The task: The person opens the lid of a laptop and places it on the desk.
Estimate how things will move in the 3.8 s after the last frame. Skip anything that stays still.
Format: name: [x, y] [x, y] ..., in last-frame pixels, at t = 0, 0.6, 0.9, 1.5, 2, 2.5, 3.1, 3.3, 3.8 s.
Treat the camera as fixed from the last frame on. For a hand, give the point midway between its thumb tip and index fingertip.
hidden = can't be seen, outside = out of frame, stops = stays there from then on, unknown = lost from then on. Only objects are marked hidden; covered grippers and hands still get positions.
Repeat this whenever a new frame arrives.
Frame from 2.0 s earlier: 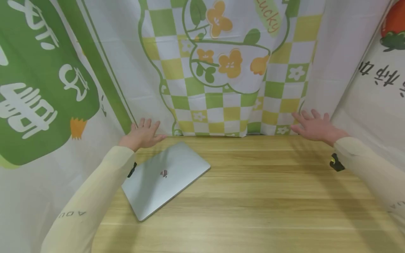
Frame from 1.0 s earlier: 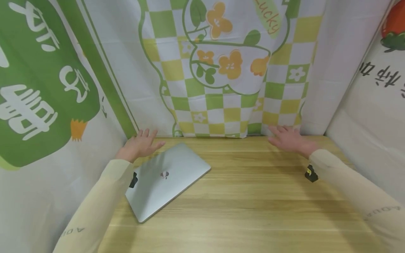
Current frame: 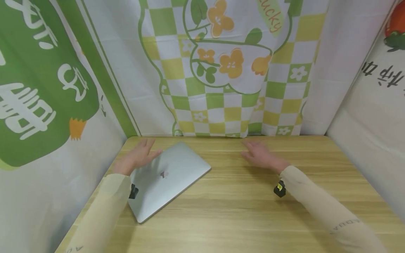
right hand: [236, 146] [223, 150] [216, 153] [204, 156] [201, 156] [200, 156] [196, 157] stops

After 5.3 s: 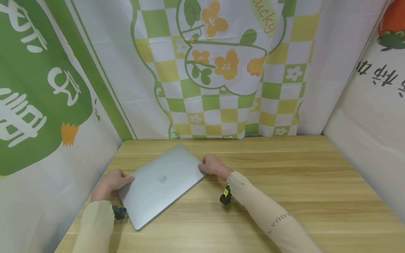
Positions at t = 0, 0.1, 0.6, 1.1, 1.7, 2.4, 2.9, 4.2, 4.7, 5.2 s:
silver laptop: [163, 184] [163, 184] [165, 185] [167, 185] [169, 185] [172, 185] [175, 185] [182, 185] [185, 185] [189, 185]
left hand: [125, 178] [125, 177] [127, 178] [130, 177] [132, 176] [136, 176] [139, 175] [146, 173] [150, 172] [154, 171]
right hand: [198, 166] [198, 166] [199, 167] [200, 167] [202, 167] [205, 168] [207, 169] [215, 171] [218, 172] [222, 173]

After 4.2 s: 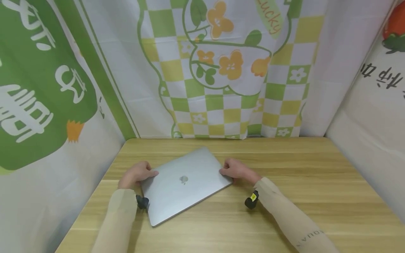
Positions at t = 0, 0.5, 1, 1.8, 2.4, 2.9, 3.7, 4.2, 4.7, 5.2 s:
silver laptop: [185, 184] [187, 184] [191, 184] [195, 184] [201, 185] [205, 186] [212, 186] [216, 186] [220, 188] [223, 188]
left hand: [149, 172] [153, 171] [157, 169] [162, 168] [168, 167] [172, 167] [178, 166] [183, 167] [186, 166] [190, 166]
right hand: [217, 171] [220, 172] [224, 173] [228, 174] [231, 172] [234, 172] [241, 172] [245, 173] [249, 175] [252, 177]

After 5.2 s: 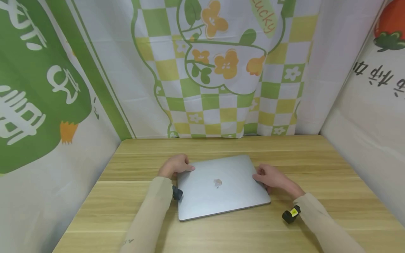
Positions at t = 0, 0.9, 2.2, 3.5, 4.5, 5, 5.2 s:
silver laptop: [220, 187] [225, 187] [231, 189] stops
left hand: [186, 166] [193, 165] [199, 165] [200, 166] [196, 182] [194, 191] [194, 194]
right hand: [249, 176] [255, 177] [261, 182] [263, 187] [240, 187] [233, 193] [231, 198]

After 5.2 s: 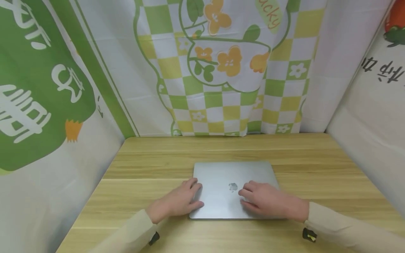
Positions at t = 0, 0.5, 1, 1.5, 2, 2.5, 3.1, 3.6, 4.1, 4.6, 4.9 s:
left hand: [197, 192] [194, 197] [190, 199] stops
right hand: [234, 197] [230, 208] [229, 210] [230, 210] [230, 209] [230, 213] [230, 212] [233, 210] [233, 210] [233, 206] [233, 203]

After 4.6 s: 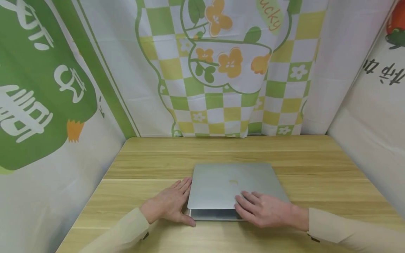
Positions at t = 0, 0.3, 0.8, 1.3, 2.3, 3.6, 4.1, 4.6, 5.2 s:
silver laptop: [236, 190] [237, 190] [236, 190] [237, 190] [237, 191] [236, 188] [236, 185] [236, 182] [236, 179]
right hand: [233, 207] [233, 204] [234, 198] [234, 194] [235, 186] [236, 159] [235, 152] [231, 145] [230, 137]

